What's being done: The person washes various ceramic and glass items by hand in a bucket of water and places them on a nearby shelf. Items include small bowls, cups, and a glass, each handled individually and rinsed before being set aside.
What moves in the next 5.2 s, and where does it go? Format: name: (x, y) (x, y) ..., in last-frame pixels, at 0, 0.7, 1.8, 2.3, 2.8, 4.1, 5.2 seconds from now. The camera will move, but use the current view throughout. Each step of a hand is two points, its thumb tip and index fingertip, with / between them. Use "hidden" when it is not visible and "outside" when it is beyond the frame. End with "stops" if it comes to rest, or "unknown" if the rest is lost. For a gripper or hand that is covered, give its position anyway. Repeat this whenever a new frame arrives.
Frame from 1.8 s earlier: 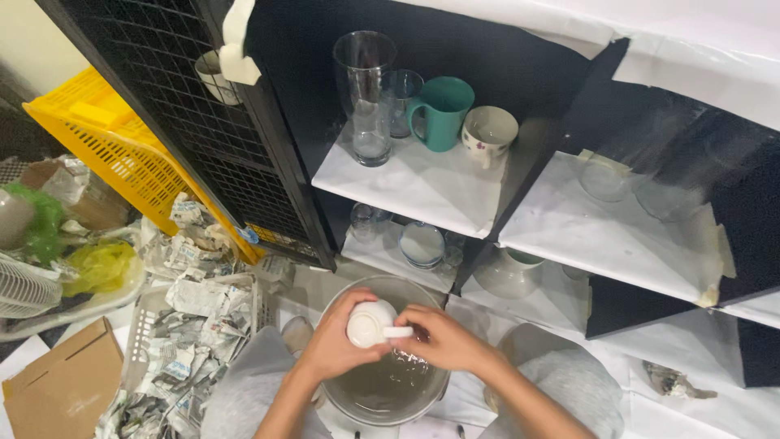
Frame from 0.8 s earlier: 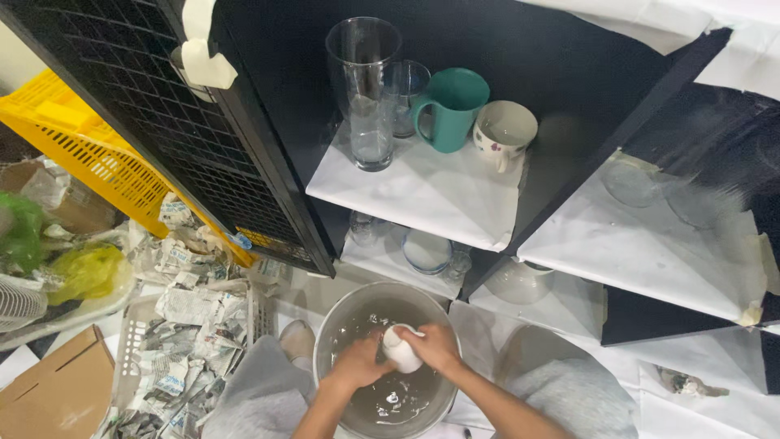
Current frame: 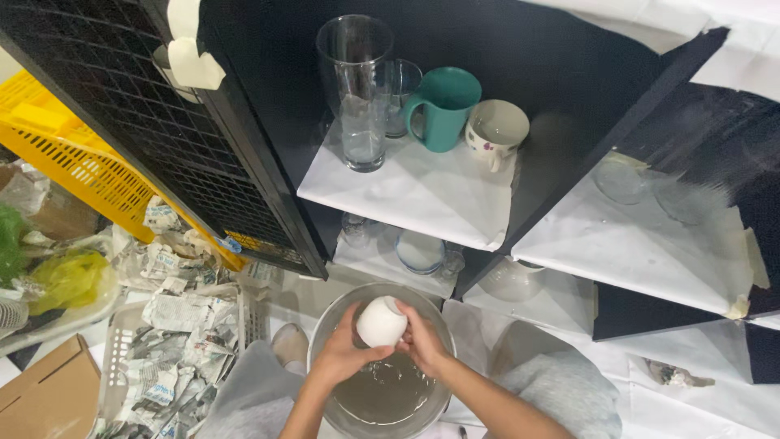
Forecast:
white ceramic cup with handle: (381, 322) (392, 342) (388, 322) (390, 325) (393, 336) (525, 358) (683, 319)
left hand: (388, 356)/(352, 305) (390, 372)/(362, 310) (391, 364)/(374, 309) (386, 362)/(359, 310) (393, 375)/(378, 314) (464, 370)/(460, 321) (413, 354)/(418, 338)
right hand: (402, 304)/(388, 319) (391, 337)/(408, 342) (411, 303)/(399, 312) (404, 305)/(400, 322) (394, 328)/(406, 339) (561, 376)/(551, 378) (675, 312)/(673, 307)

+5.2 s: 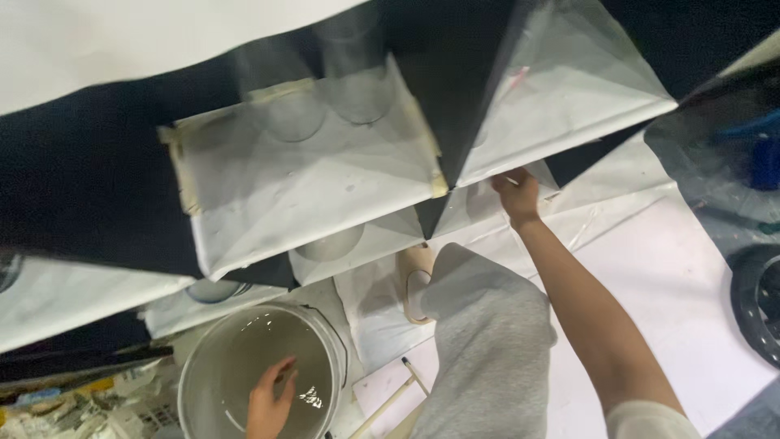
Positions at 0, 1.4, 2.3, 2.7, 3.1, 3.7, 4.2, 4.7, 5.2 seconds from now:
small pale green ceramic bowl: hidden (328, 242) (272, 392) (285, 404) (287, 403) (297, 404) (305, 404) (296, 404) (296, 408)
left hand: (293, 378)/(291, 358) (269, 428)/(266, 398) (247, 381)/(279, 371) (268, 394)/(288, 387) (265, 399)/(275, 386) (273, 388)/(289, 380) (278, 379)/(299, 373) (274, 379)/(298, 373) (269, 382)/(292, 377)
right hand: (499, 176)/(496, 171) (303, 256)/(319, 235) (267, 432)/(264, 408) (287, 436)/(290, 423) (294, 428)/(281, 416) (278, 434)/(274, 424) (283, 385)/(291, 384) (274, 414)/(277, 404) (281, 433)/(281, 417)

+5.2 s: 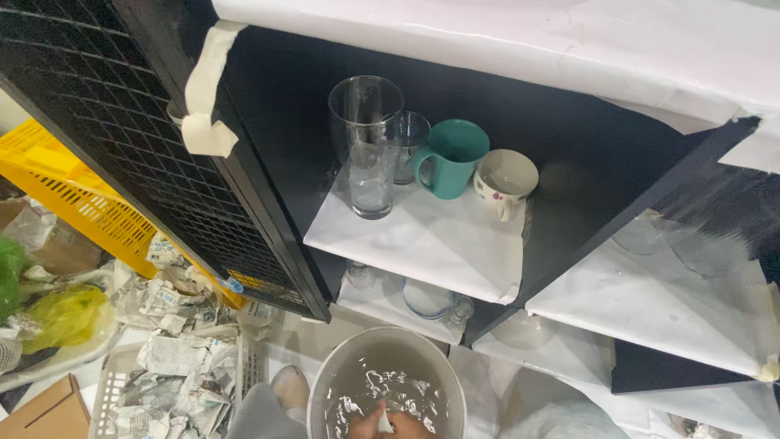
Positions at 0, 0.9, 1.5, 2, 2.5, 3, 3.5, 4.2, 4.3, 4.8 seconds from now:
small pale green ceramic bowl: (385, 422) (379, 416) (398, 414) (387, 413) (385, 422) (379, 418) (386, 397) (385, 400) (383, 407) (383, 411)
left hand: (381, 382)/(394, 392) (381, 387)/(394, 397) (387, 385)/(386, 393) (375, 379)/(381, 395) (375, 382)/(396, 393) (370, 377)/(394, 390) (365, 376)/(375, 388) (365, 385)/(385, 387) (362, 390)/(384, 392) (383, 388)/(383, 398)
right hand: (374, 435)/(374, 420) (373, 435)/(371, 423) (399, 371)/(400, 382) (403, 383)/(400, 393) (391, 397)/(376, 400) (385, 423)/(372, 411) (404, 376)/(391, 390) (385, 387)/(399, 374) (381, 394)/(397, 380) (379, 438)/(380, 417)

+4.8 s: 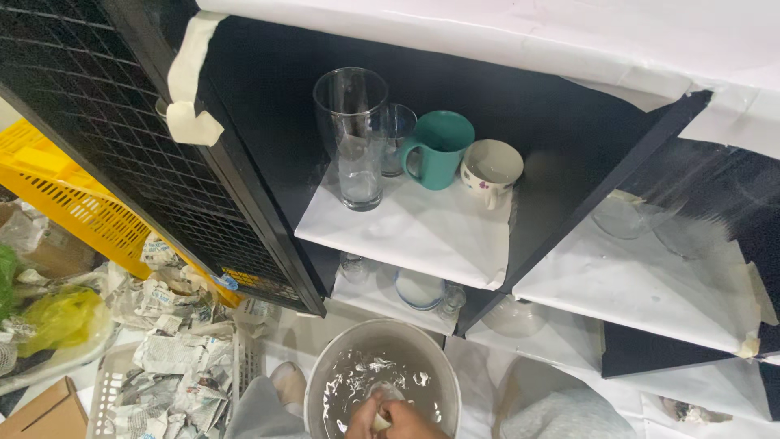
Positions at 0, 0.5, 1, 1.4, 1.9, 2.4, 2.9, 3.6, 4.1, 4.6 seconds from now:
small pale green ceramic bowl: (383, 406) (379, 404) (378, 402) (387, 411) (389, 414) (389, 379) (385, 391) (388, 393) (384, 389) (393, 380)
left hand: (382, 383)/(383, 394) (374, 412)/(366, 411) (376, 406)/(375, 401) (383, 408)/(364, 410) (373, 405)/(371, 398) (375, 392)/(377, 356) (372, 410)/(371, 374) (379, 397)/(376, 378) (385, 402)/(376, 362) (382, 413)/(391, 364)
right hand: (378, 433)/(380, 412) (381, 432)/(379, 425) (378, 410)/(379, 383) (398, 411)/(405, 408) (404, 405)/(400, 397) (401, 381)/(400, 359) (408, 403)/(390, 371) (398, 394)/(393, 392) (400, 390)/(394, 383) (405, 380)/(396, 357)

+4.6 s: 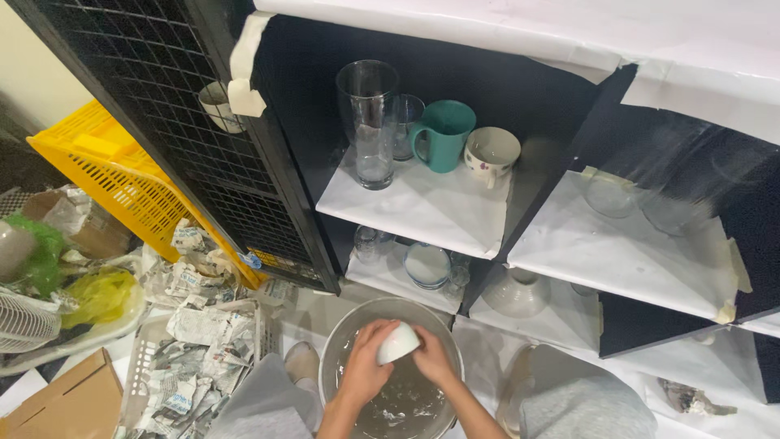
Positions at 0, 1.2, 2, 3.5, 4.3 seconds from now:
small pale green ceramic bowl: (397, 343) (393, 346) (413, 327) (417, 338) (654, 384)
left hand: (386, 367)/(396, 323) (378, 366)/(378, 333) (372, 365)/(365, 319) (348, 362)/(352, 323) (372, 347)/(371, 323)
right hand: (408, 347)/(401, 327) (415, 360)/(411, 331) (427, 331)/(421, 327) (425, 336)/(423, 318) (647, 378)/(637, 356)

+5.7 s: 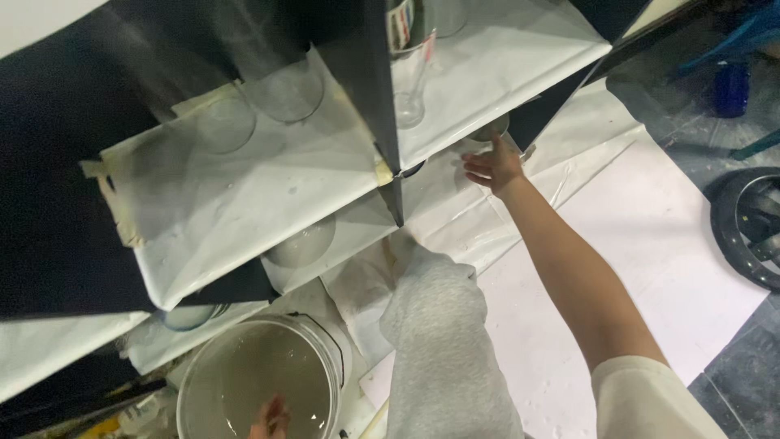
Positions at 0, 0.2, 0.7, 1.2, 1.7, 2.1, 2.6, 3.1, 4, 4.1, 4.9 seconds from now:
small clear drinking glass: hidden hidden hidden hidden hidden (361, 188) (278, 408) (291, 402) (302, 407) (285, 404) (311, 396)
left hand: (288, 395)/(281, 378) (283, 406)/(275, 386) (252, 401)/(251, 399) (276, 394)/(264, 367) (304, 394)/(301, 368) (278, 415)/(274, 396) (270, 393)/(283, 381) (266, 393)/(298, 384) (280, 406)/(288, 413) (284, 397)/(293, 401) (305, 391)/(294, 385)
right hand: (495, 132)/(487, 140) (490, 150)/(481, 170) (326, 359)/(325, 360) (323, 315)/(316, 306) (358, 215)/(363, 196) (362, 180)/(360, 166) (280, 405)/(279, 394) (269, 398)/(287, 391) (281, 415)/(302, 404) (274, 406)/(295, 397) (278, 384)/(308, 374)

